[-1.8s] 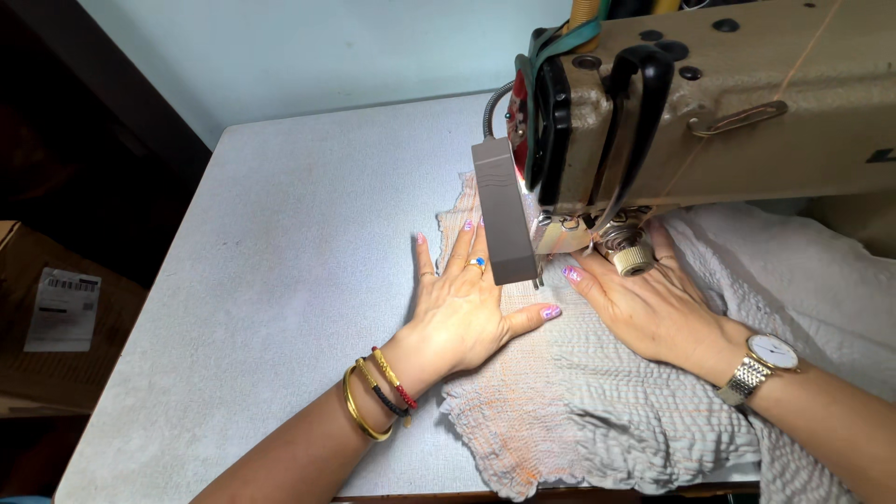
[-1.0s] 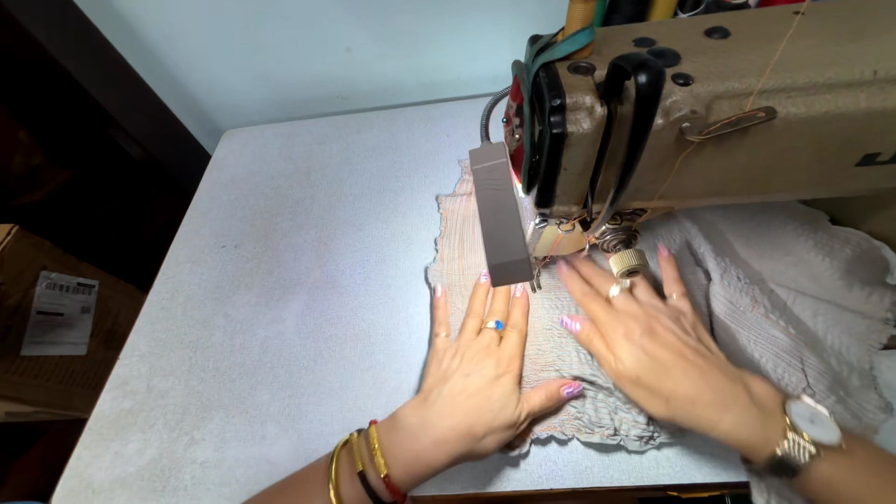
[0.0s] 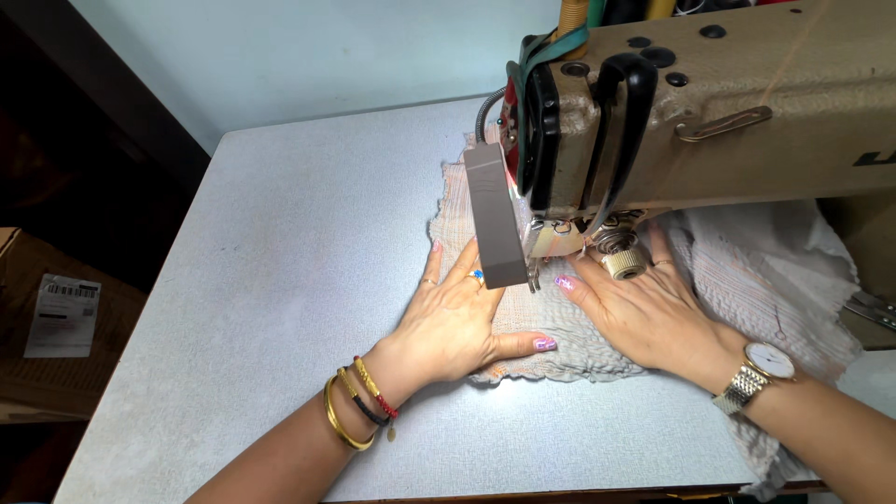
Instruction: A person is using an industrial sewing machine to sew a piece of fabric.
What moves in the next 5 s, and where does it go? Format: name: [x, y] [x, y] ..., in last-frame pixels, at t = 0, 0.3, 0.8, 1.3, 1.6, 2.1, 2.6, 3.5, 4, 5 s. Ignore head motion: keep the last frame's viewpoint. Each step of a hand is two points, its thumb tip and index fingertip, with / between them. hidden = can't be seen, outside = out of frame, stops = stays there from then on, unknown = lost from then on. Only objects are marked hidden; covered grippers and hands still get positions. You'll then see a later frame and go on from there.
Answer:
grey crinkled fabric with orange stitching: [602, 301] [591, 290] [580, 271] [575, 250] [568, 223] [438, 188] [399, 330] [412, 382] [406, 373] [427, 359]
left hand: [547, 345]/[532, 244] [554, 326]/[527, 238] [553, 312]/[518, 221] [538, 284]/[513, 202] [501, 209]/[499, 172] [460, 223]/[435, 190] [409, 411]/[412, 415] [585, 443]/[521, 315] [578, 404]/[503, 286] [559, 326]/[497, 216]
right hand: [569, 285]/[564, 253] [560, 260]/[559, 244] [575, 230]/[599, 249] [662, 259]/[670, 260] [705, 247]/[710, 243] [694, 237]/[695, 225] [551, 331]/[594, 273] [589, 386]/[597, 319] [585, 361]/[590, 288] [573, 285]/[586, 269]

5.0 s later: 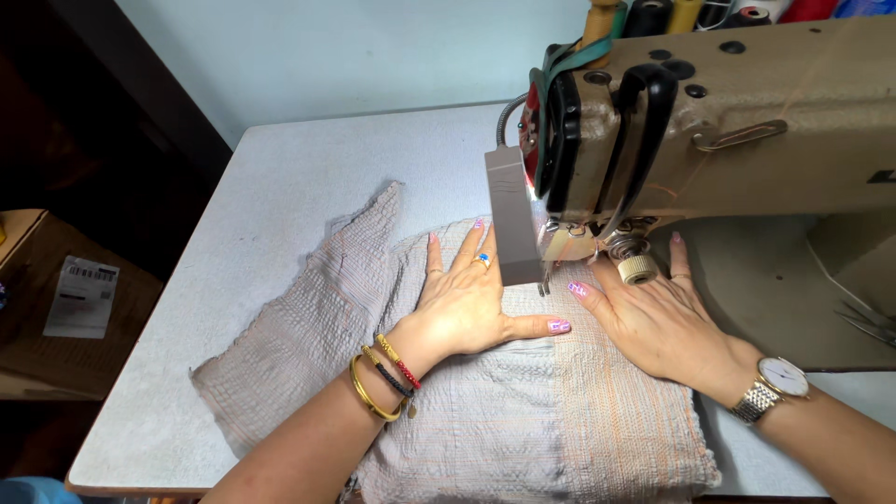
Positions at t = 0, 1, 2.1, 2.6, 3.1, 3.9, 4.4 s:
grey crinkled fabric with orange stitching: [434, 357] [428, 336] [424, 305] [428, 273] [424, 257] [429, 238] [428, 210]
left hand: [567, 330]/[509, 220] [574, 389]/[530, 298] [570, 345]/[546, 241] [580, 312]/[552, 231] [544, 346]/[529, 285] [529, 314]/[531, 272] [529, 285]/[537, 239]
right hand: [581, 292]/[595, 277] [585, 345]/[579, 280] [581, 289]/[590, 271] [552, 247]/[573, 240] [568, 320]/[568, 260] [571, 292]/[567, 255] [557, 271]/[557, 245]

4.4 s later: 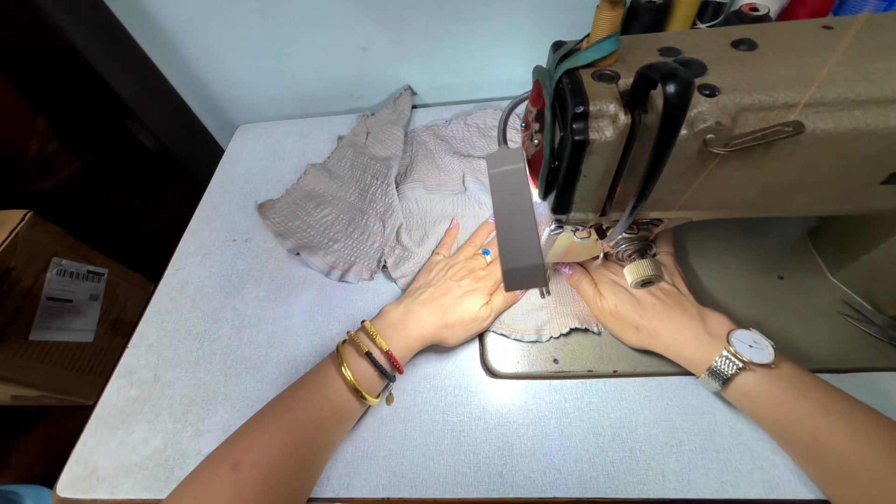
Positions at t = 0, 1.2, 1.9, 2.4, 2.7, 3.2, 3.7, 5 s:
grey crinkled fabric with orange stitching: [427, 210] [430, 167] [344, 296] [477, 437] [552, 446] [602, 453] [623, 447] [643, 405]
left hand: [531, 286]/[539, 239] [521, 215]/[527, 178] [482, 272]/[432, 253] [472, 358]/[522, 303] [515, 404]/[522, 313] [561, 407]/[532, 310] [573, 393]/[535, 299] [573, 296]/[530, 232]
right hand: [559, 272]/[558, 245] [572, 228]/[578, 222] [539, 351]/[524, 328] [582, 406]/[577, 380] [634, 384]/[599, 338] [643, 364]/[607, 316] [647, 344]/[609, 296] [599, 251]/[572, 242]

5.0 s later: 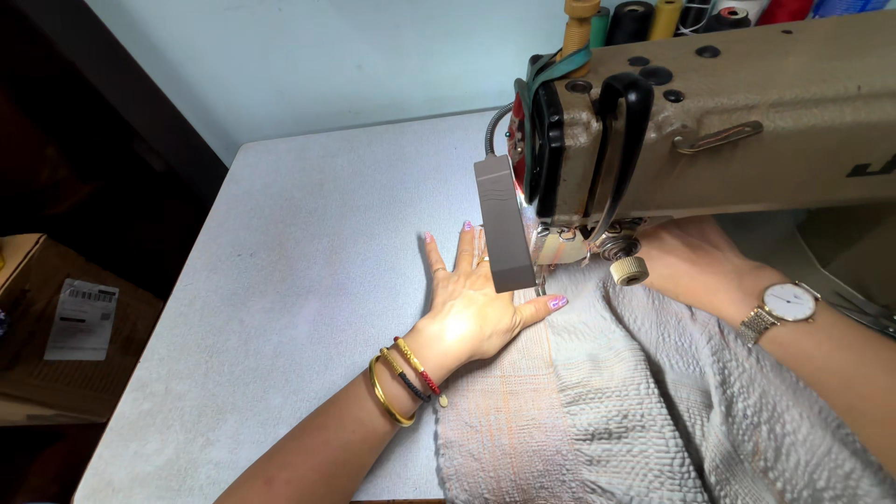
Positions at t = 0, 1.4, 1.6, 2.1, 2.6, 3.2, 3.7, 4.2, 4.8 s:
grey crinkled fabric with orange stitching: [637, 399] [660, 410] [656, 393] [650, 358] [660, 344] [656, 319] [650, 301] [632, 289] [603, 261]
left hand: [564, 296]/[523, 236] [565, 341]/[527, 261] [564, 329]/[527, 242] [578, 300]/[532, 221] [573, 383]/[524, 289] [570, 393]/[541, 261] [553, 359]/[554, 249] [558, 331]/[536, 231] [550, 306]/[529, 221]
right hand: [589, 251]/[563, 244] [579, 312]/[565, 263] [578, 296]/[560, 255] [561, 264]/[571, 265] [583, 357]/[569, 297] [577, 333]/[566, 272] [574, 299]/[565, 258] [551, 266]/[556, 258] [557, 218]/[566, 225]

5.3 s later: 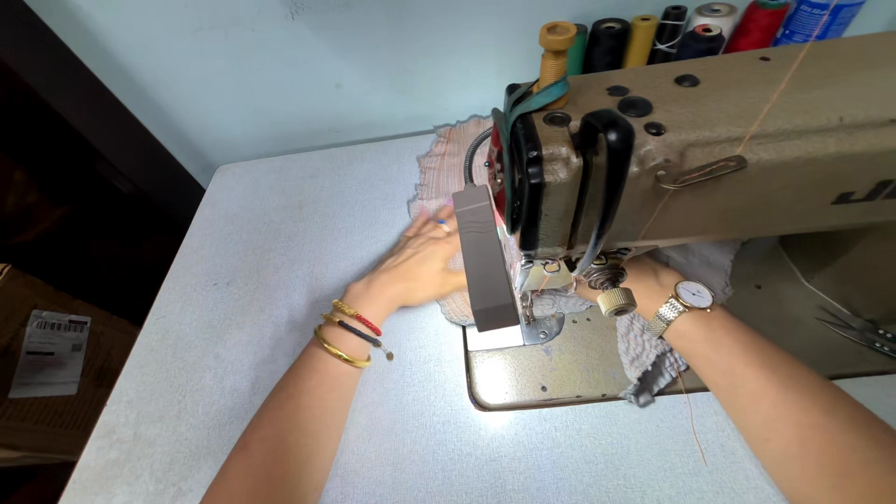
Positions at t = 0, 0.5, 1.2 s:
grey crinkled fabric with orange stitching: [567, 252] [401, 251] [410, 418]
left hand: [504, 270]/[491, 222] [460, 323]/[410, 286] [557, 486]/[527, 373]
right hand: [575, 221]/[577, 230] [604, 239]/[601, 238] [594, 317]/[627, 295]

